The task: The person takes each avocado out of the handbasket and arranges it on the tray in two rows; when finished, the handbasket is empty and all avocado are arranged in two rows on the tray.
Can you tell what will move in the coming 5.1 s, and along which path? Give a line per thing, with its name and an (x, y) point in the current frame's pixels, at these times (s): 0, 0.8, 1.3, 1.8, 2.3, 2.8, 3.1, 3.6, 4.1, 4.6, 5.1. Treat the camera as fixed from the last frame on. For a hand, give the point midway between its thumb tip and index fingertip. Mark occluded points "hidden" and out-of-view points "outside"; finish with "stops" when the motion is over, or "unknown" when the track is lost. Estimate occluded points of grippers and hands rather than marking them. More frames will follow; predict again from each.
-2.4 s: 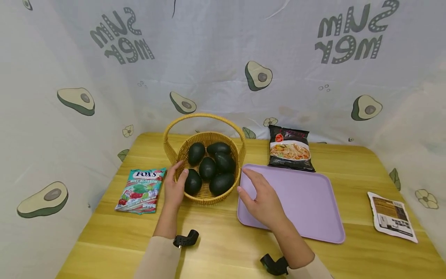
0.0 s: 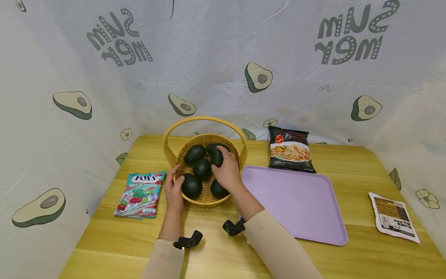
dark green avocado: (219, 159) (217, 156) (227, 167) (252, 160) (262, 163) (252, 170) (250, 170) (250, 169) stops
right hand: (222, 155) (222, 153) (236, 165) (265, 157) (273, 157) (261, 165) (260, 168) (261, 168) (264, 163) (238, 172) (221, 181)

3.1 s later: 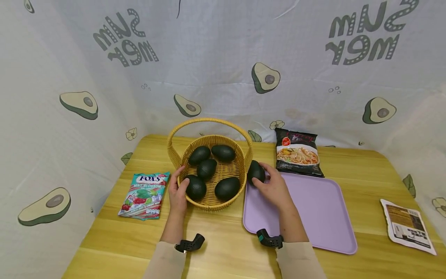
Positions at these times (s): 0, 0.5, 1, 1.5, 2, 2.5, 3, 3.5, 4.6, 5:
dark green avocado: (227, 188) (227, 188) (227, 188) (227, 188) (227, 188) (219, 191) (216, 193) (213, 191) (246, 182) (262, 179)
right hand: (266, 171) (267, 171) (270, 166) (243, 175) (225, 184) (220, 192) (218, 195) (216, 191) (251, 180) (270, 174)

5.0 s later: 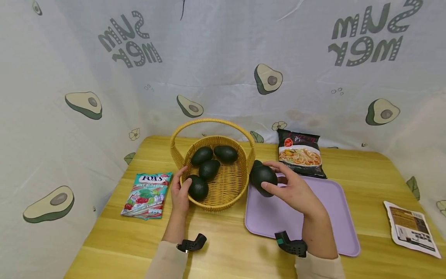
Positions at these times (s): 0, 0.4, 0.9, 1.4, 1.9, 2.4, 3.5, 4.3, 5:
dark green avocado: (264, 180) (286, 175) (298, 175) (298, 182) stops
right hand: (272, 175) (294, 165) (304, 168) (304, 176) (306, 175) (307, 176) (306, 177) (303, 163) (249, 177)

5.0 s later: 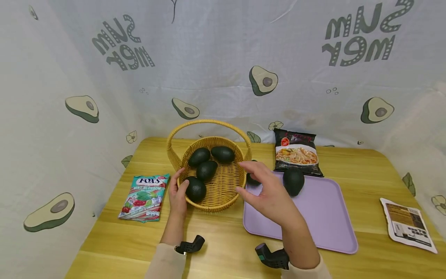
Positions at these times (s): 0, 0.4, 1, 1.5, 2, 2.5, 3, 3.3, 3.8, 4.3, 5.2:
dark green avocado: (195, 189) (195, 189) (195, 189) (195, 189) (196, 186) (207, 178) (222, 175) (231, 175) (249, 177) (274, 178) (329, 178)
right hand: (245, 179) (215, 190) (202, 188) (199, 187) (200, 186) (213, 179) (227, 175) (237, 176) (256, 178) (282, 178) (341, 174)

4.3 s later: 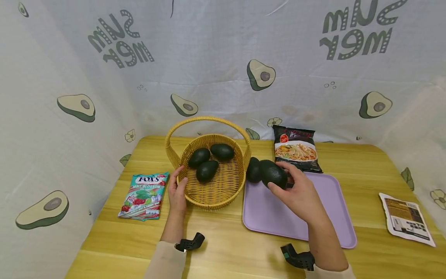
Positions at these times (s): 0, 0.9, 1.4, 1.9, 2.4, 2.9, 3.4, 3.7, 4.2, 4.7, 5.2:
dark green avocado: (273, 174) (328, 173) (340, 181) (335, 182) stops
right hand: (281, 174) (341, 169) (352, 179) (347, 180) (347, 179) (351, 171) (317, 165) (294, 170) (254, 182) (223, 178) (212, 172)

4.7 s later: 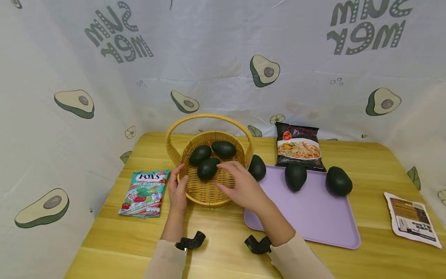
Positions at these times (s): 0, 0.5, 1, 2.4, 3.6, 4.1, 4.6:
dark green avocado: (208, 169) (207, 170) (207, 174) (204, 169) (251, 181) (258, 189) (258, 203)
right hand: (225, 177) (213, 171) (213, 173) (212, 170) (256, 180) (261, 184) (261, 196)

